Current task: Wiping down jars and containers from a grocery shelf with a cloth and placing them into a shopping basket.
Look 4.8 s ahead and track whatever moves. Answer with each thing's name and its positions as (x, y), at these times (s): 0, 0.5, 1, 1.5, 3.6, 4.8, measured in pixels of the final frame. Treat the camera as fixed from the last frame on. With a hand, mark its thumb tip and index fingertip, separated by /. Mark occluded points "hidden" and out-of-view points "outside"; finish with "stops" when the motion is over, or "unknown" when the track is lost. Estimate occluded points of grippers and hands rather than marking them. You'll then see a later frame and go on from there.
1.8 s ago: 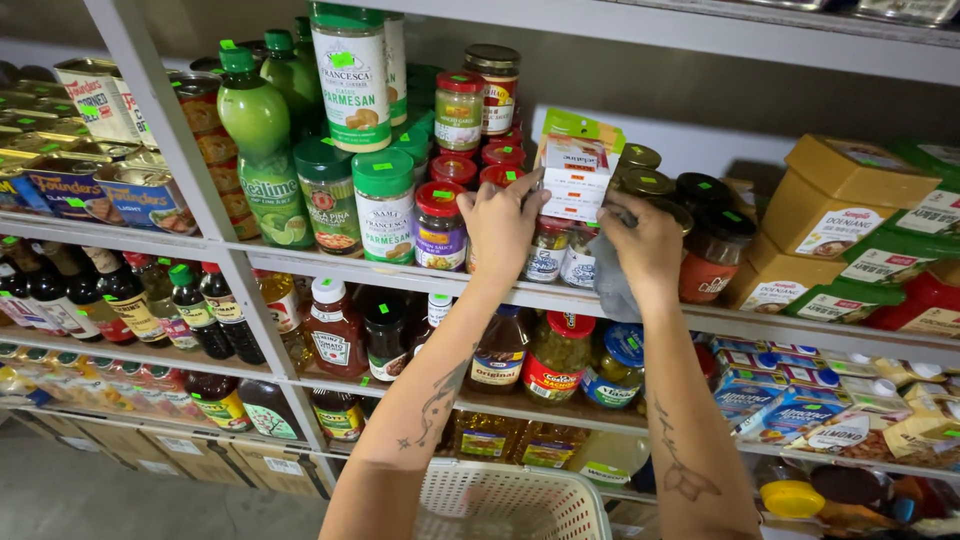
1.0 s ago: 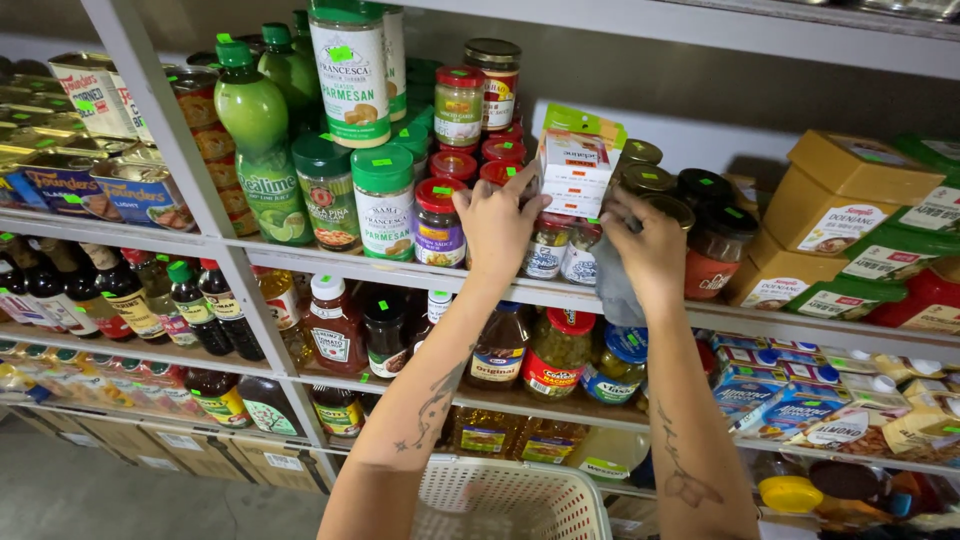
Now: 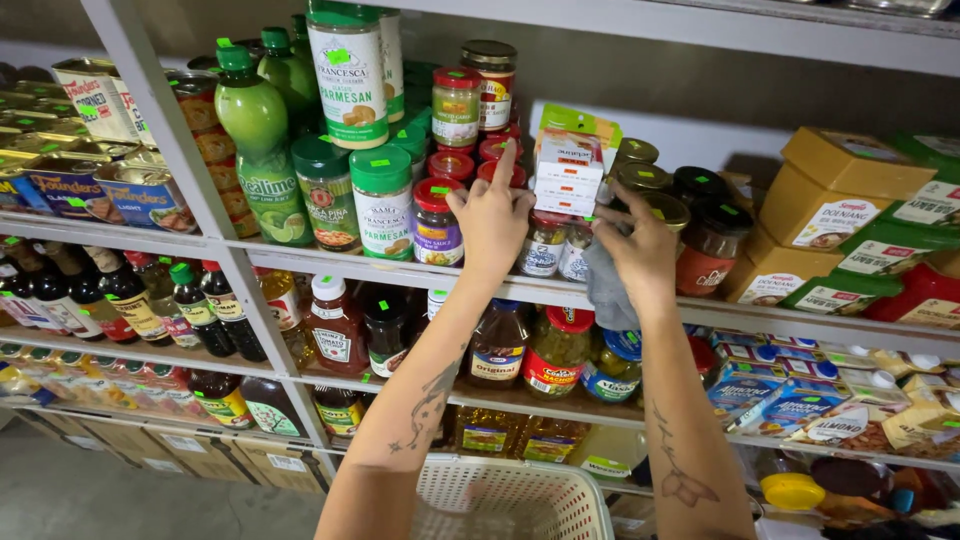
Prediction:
grey cloth: (606, 288) (603, 289) (658, 291) hidden (616, 425) hidden
gold-lidded jar with yellow label: (666, 220) (666, 220) (655, 241) (704, 287) outside outside
black-lidded jar with orange label: (710, 249) (710, 249) (710, 249) (710, 249) (710, 249) (655, 450)
left hand: (532, 201)/(509, 145) (524, 202)/(511, 155) (627, 257)/(643, 200) (646, 318)/(672, 272) (617, 420)/(619, 399) (653, 458)/(645, 398)
right hand: (594, 229)/(607, 188) (590, 228)/(606, 187) (642, 255)/(669, 218) (660, 299)/(748, 259) (617, 420)/(620, 398) (657, 479)/(672, 400)

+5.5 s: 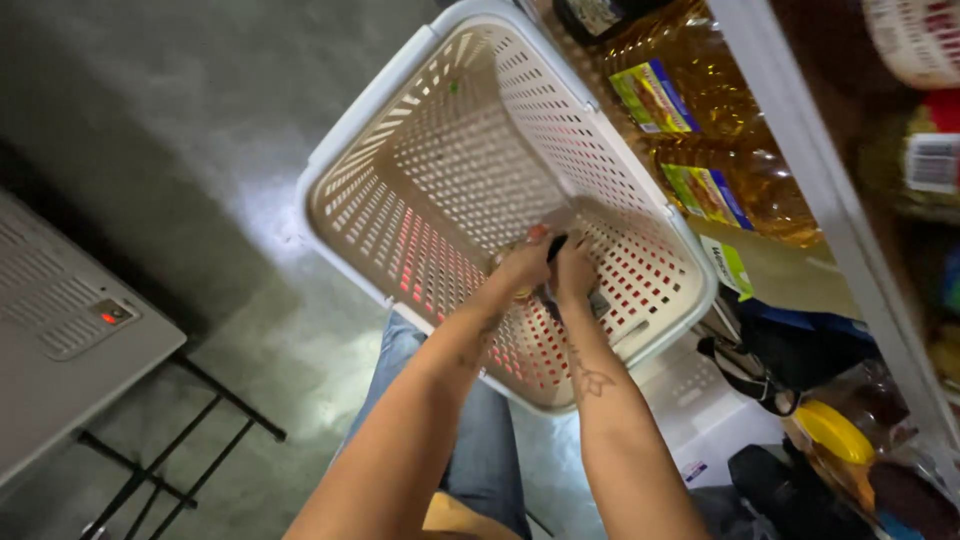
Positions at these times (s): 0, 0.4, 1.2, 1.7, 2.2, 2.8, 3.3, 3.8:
grey cloth: (578, 305) (575, 300) outside hidden hidden hidden (553, 300) (552, 352)
black-lidded jar with orange label: hidden hidden hidden hidden hidden (509, 261) (499, 240) (492, 288)

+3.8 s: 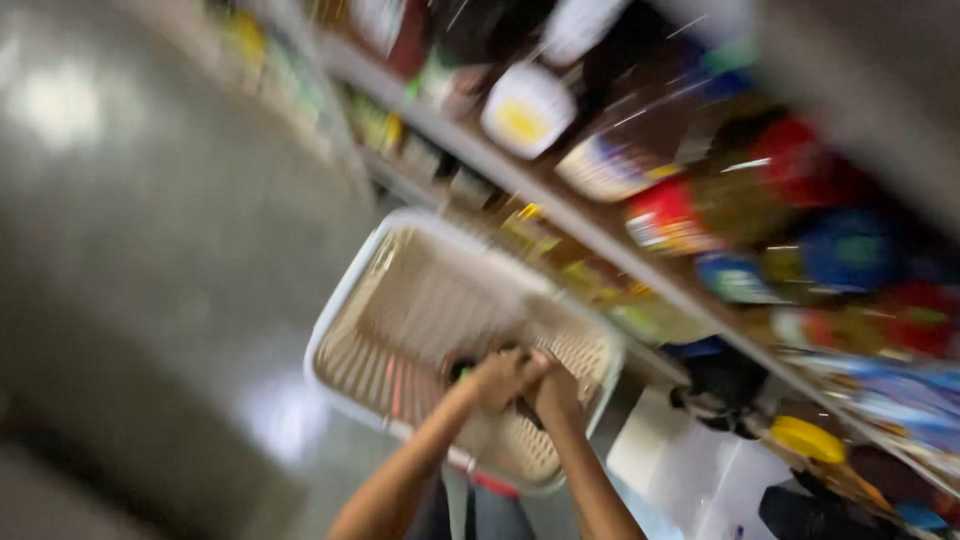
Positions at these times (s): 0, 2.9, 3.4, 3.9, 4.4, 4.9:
grey cloth: (528, 405) (530, 343) outside outside (815, 210) (595, 376)
gold-lidded jar with yellow label: outside outside outside outside outside (601, 310)
left hand: (524, 382)/(546, 356) (535, 294)/(531, 309) outside outside outside (584, 288)/(574, 277)
right hand: (526, 367)/(534, 361) (520, 305)/(528, 287) outside outside outside (579, 327)/(623, 287)

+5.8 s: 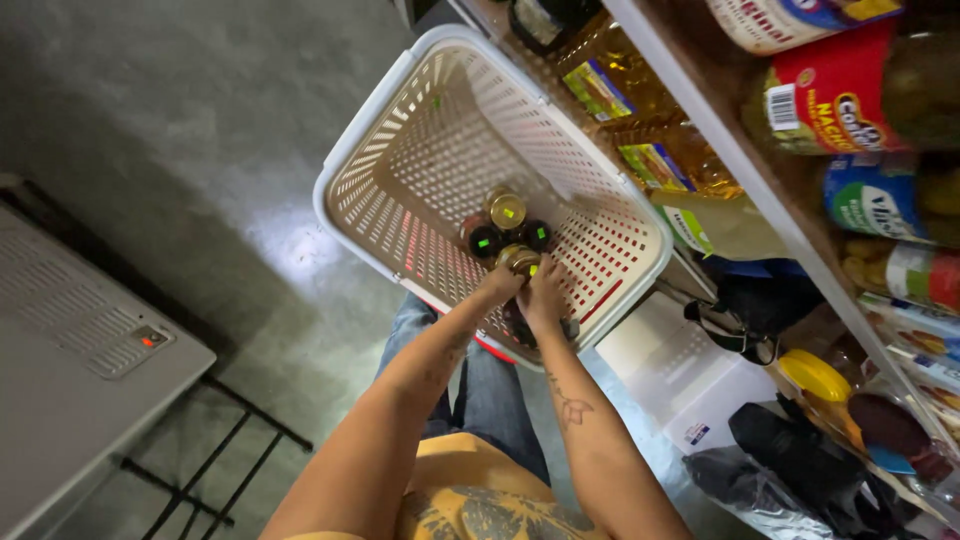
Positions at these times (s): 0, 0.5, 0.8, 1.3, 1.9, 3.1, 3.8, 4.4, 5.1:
grey cloth: (522, 322) (536, 335) (683, 314) outside outside hidden (511, 253) (592, 272) (753, 215)
gold-lidded jar with yellow label: (522, 266) (513, 280) (513, 280) (513, 280) (513, 280) (513, 280) (513, 270) (567, 275) (654, 329)
left hand: (524, 279)/(516, 274) (540, 287)/(521, 273) (665, 334)/(664, 280) unknown
right hand: (523, 288)/(548, 256) (540, 294)/(564, 280) (687, 355)/(731, 295) outside outside outside (501, 261)/(530, 240) (585, 290)/(619, 249) (874, 231)/(842, 213)

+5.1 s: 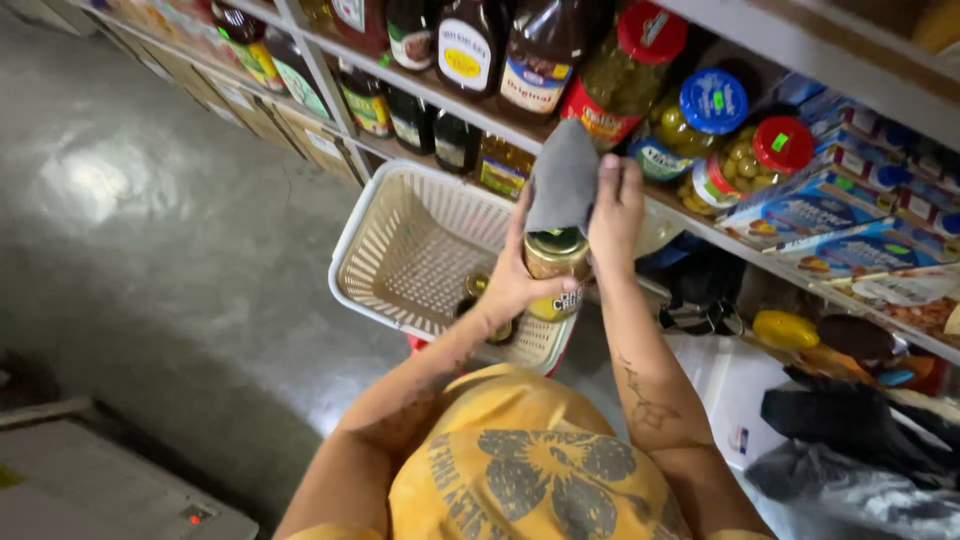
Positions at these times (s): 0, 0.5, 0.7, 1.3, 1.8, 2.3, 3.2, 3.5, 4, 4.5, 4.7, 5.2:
grey cloth: (564, 180) (567, 198) (633, 188) (618, 192) (615, 229) (641, 186) (599, 219) (655, 188) (653, 180) (629, 194) (635, 187) (637, 198)
gold-lidded jar with yellow label: (555, 270) (537, 204) (570, 219) (572, 206) (592, 182) (601, 191) (574, 165) (601, 195) (590, 192) (578, 201) (582, 191) (611, 145)
left hand: (572, 290)/(514, 183) (552, 190)/(536, 139) (595, 249)/(562, 162) (592, 164)/(580, 141) (598, 127)/(598, 109) (624, 172)/(592, 115) (544, 106)/(585, 128) (614, 169)/(602, 123) (618, 236)/(596, 159) (618, 233)/(591, 160) (592, 178)/(564, 126) (622, 128)/(584, 87)
right hand: (610, 157)/(615, 160) (553, 209)/(589, 176) (656, 155)/(655, 148) (608, 190)/(620, 140) (643, 167)/(621, 156) (638, 183)/(636, 161) (605, 235)/(604, 202) (650, 186)/(664, 154) (660, 183)/(659, 188) (658, 198)/(649, 193) (692, 192)/(681, 163) (576, 213)/(663, 156)

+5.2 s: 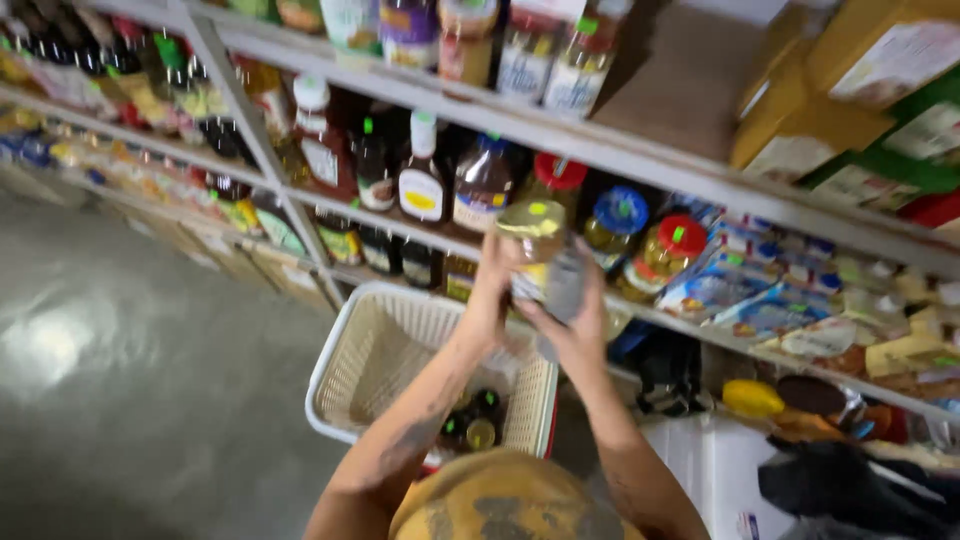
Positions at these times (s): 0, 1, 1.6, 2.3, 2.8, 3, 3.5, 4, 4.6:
grey cloth: (562, 288) (689, 115) (691, 100) (676, 127) (562, 299) (500, 389) (478, 401) (491, 407) (593, 278)
gold-lidded jar with yellow label: (480, 435) (480, 435) (480, 435) (480, 435) (480, 435) (480, 435) (477, 425) (473, 416) (488, 299)
gold-lidded jar with yellow label: (531, 251) (700, 23) outside (673, 17) hidden hidden hidden hidden (654, 67)
left hand: (527, 239)/(502, 211) (679, 82)/(641, 11) (653, 109)/(629, 54) (642, 114)/(630, 64) (541, 303)/(546, 270) (483, 380)/(482, 373) (481, 389)/(461, 412) (467, 436)/(467, 383) (504, 340)/(466, 269)
right hand: (516, 306)/(574, 253) (666, 91)/(717, 56) (670, 97)/(693, 73) (657, 125)/(667, 100) (544, 317)/(572, 263) (502, 392)/(503, 364) (482, 425)/(489, 403) (490, 436)/(499, 386) (586, 299)/(588, 279)

